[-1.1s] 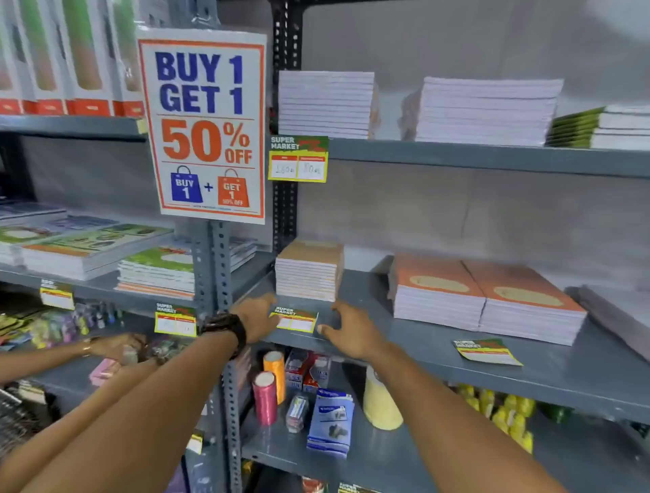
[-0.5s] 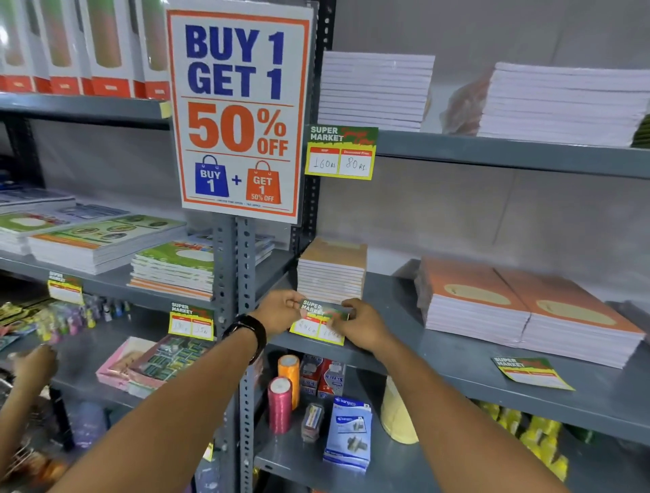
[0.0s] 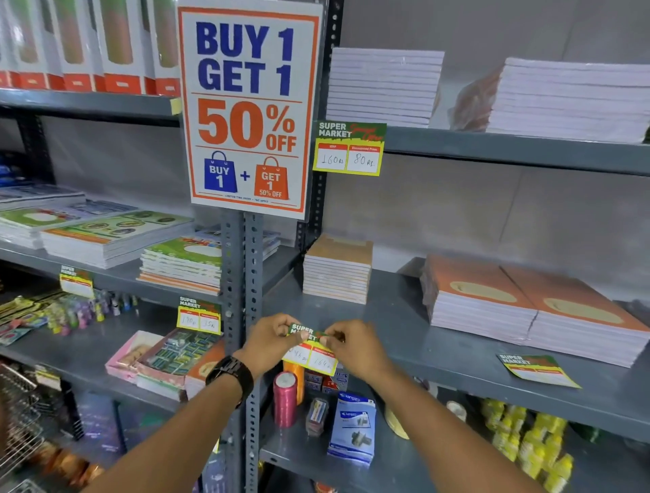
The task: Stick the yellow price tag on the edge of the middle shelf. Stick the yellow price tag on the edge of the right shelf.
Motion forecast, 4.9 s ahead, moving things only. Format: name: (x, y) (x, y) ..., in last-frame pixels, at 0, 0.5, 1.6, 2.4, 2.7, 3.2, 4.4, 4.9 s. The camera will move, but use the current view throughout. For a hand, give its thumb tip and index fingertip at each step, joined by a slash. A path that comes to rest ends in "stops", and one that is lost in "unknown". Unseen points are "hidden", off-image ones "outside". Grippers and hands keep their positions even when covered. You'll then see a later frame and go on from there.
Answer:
yellow and green price tag: (538, 370) (538, 370) (538, 370) (538, 370) (517, 367) (525, 367) (547, 417) (542, 417)
left hand: (307, 335)/(301, 334) (308, 340)/(300, 342) (294, 329)/(290, 334) (412, 338)/(409, 322) (509, 358)/(495, 337) (531, 374)/(524, 350) (559, 408)/(552, 399) (549, 407)/(540, 394)
right hand: (323, 338)/(321, 342) (321, 340)/(326, 347) (319, 340)/(328, 332) (451, 338)/(454, 344) (536, 356)/(533, 352) (556, 373)/(544, 349) (575, 423)/(577, 421) (581, 418)/(572, 403)

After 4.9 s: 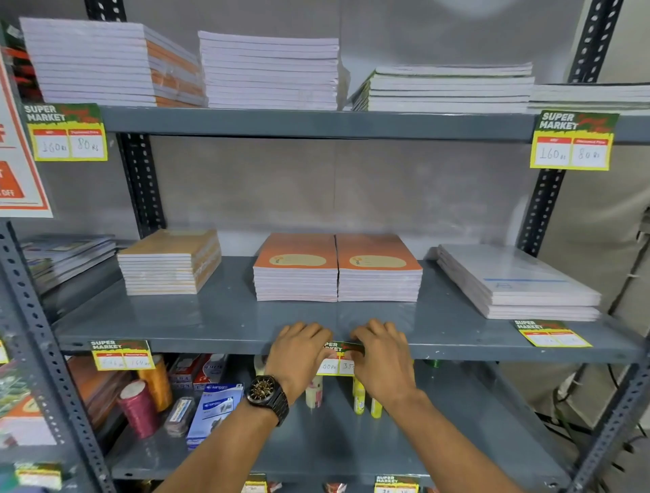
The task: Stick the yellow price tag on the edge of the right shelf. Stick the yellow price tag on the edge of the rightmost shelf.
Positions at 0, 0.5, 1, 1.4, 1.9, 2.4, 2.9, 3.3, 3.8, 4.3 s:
yellow and green price tag: (551, 333) (551, 333) (551, 333) (551, 333) (546, 333) (547, 334) (558, 332) (571, 369) (565, 368) (562, 367)
left hand: (333, 351)/(328, 341) (320, 349)/(329, 333) (317, 347)/(328, 331) (330, 338)/(329, 321) (515, 333)/(497, 329) (535, 325)/(537, 313) (554, 332)/(539, 311) (560, 358)/(555, 356) (560, 359)/(551, 357) (558, 351)/(546, 341)
right hand: (357, 353)/(352, 342) (337, 354)/(349, 337) (349, 351)/(353, 340) (375, 344)/(379, 337) (571, 328)/(578, 327) (560, 333)/(566, 312) (565, 325)/(565, 314) (581, 357)/(584, 355) (576, 359)/(580, 357) (574, 355)/(586, 348)

